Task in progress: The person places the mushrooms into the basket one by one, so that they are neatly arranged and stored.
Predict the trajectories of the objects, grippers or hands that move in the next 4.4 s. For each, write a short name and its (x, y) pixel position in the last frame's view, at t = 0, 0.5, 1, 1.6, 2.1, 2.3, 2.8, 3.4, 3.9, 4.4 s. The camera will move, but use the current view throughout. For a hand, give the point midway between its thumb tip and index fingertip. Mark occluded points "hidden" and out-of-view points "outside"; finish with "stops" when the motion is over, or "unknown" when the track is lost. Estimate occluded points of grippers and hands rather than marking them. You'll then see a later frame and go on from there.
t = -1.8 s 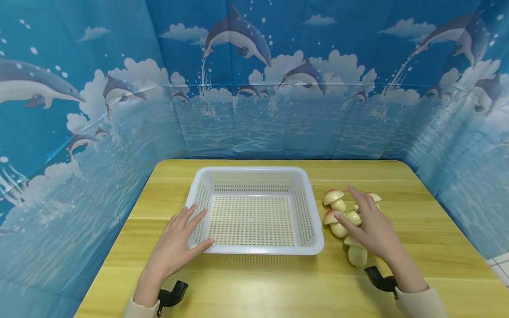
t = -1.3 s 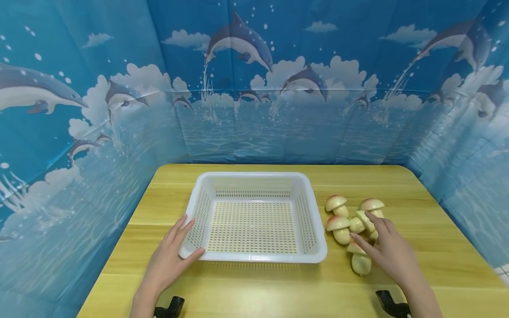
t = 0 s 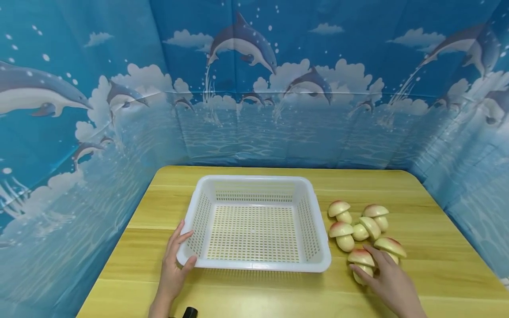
cream mushroom with red-tipped cap: (362, 265) (362, 267) (365, 269) (366, 265) (365, 244) (362, 233) (350, 216) (328, 200) (309, 191) (287, 190)
right hand: (365, 257) (366, 258) (366, 260) (370, 256) (369, 237) (366, 227) (352, 212) (331, 198) (312, 191) (289, 189)

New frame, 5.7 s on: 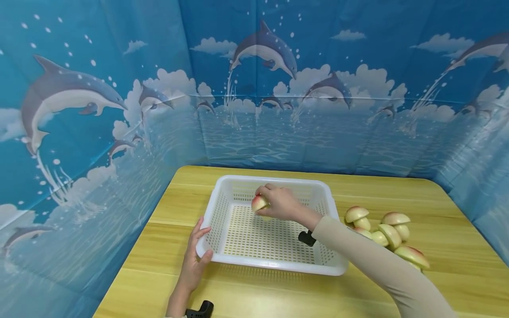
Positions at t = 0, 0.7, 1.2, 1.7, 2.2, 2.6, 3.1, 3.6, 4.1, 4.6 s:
cream mushroom with red-tipped cap: (262, 205) (252, 211) (249, 212) (246, 209) (244, 209) (243, 209) (243, 210) (248, 209) stops
right hand: (263, 205) (253, 211) (250, 211) (248, 208) (246, 208) (245, 208) (245, 208) (250, 202) (270, 191) (298, 185)

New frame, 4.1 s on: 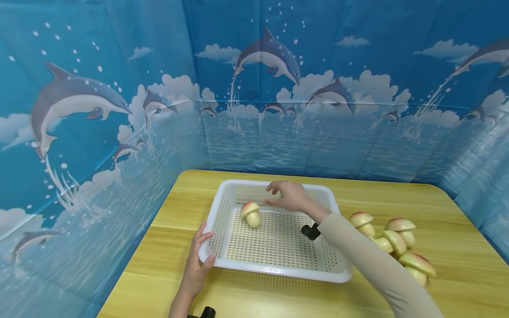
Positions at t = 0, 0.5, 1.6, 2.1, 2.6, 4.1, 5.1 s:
right hand: (273, 197) (301, 190) (404, 222) (430, 245) (426, 253) (418, 262) (422, 264)

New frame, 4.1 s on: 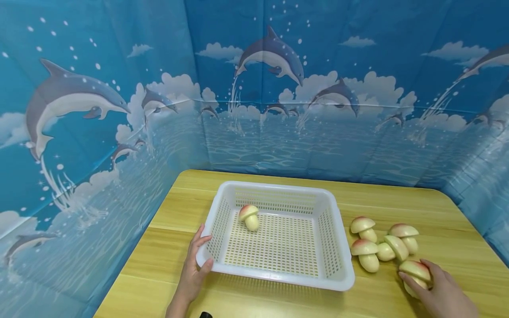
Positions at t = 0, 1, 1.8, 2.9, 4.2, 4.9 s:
cream mushroom with red-tipped cap: (414, 276) (419, 280) (423, 278) (424, 269) (409, 248) (402, 237)
right hand: (421, 269) (425, 272) (430, 269) (424, 264) (412, 242) (407, 226)

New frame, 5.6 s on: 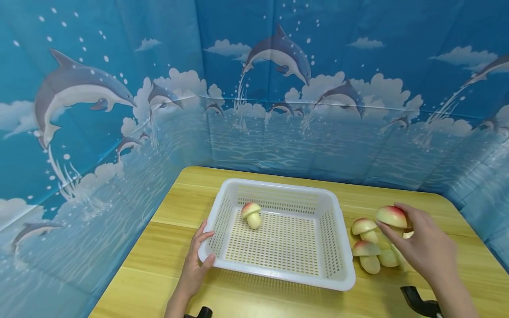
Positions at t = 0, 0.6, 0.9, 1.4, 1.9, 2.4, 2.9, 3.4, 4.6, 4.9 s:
cream mushroom with red-tipped cap: (392, 222) (370, 216) (363, 214) (349, 210) (331, 207) (316, 203) (303, 209) (291, 210) (277, 218) (277, 218)
right hand: (395, 215) (373, 212) (365, 210) (351, 206) (334, 204) (318, 204) (305, 208) (294, 211) (279, 218) (278, 219)

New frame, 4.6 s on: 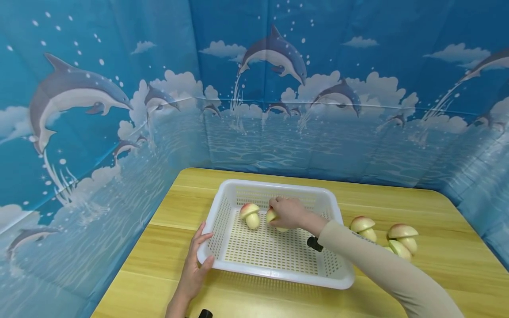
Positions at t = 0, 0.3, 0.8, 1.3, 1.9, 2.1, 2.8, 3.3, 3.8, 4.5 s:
right hand: (277, 218) (277, 219) (277, 219) (277, 218) (277, 219) (277, 218) (288, 214) (317, 197) (361, 193) (368, 212)

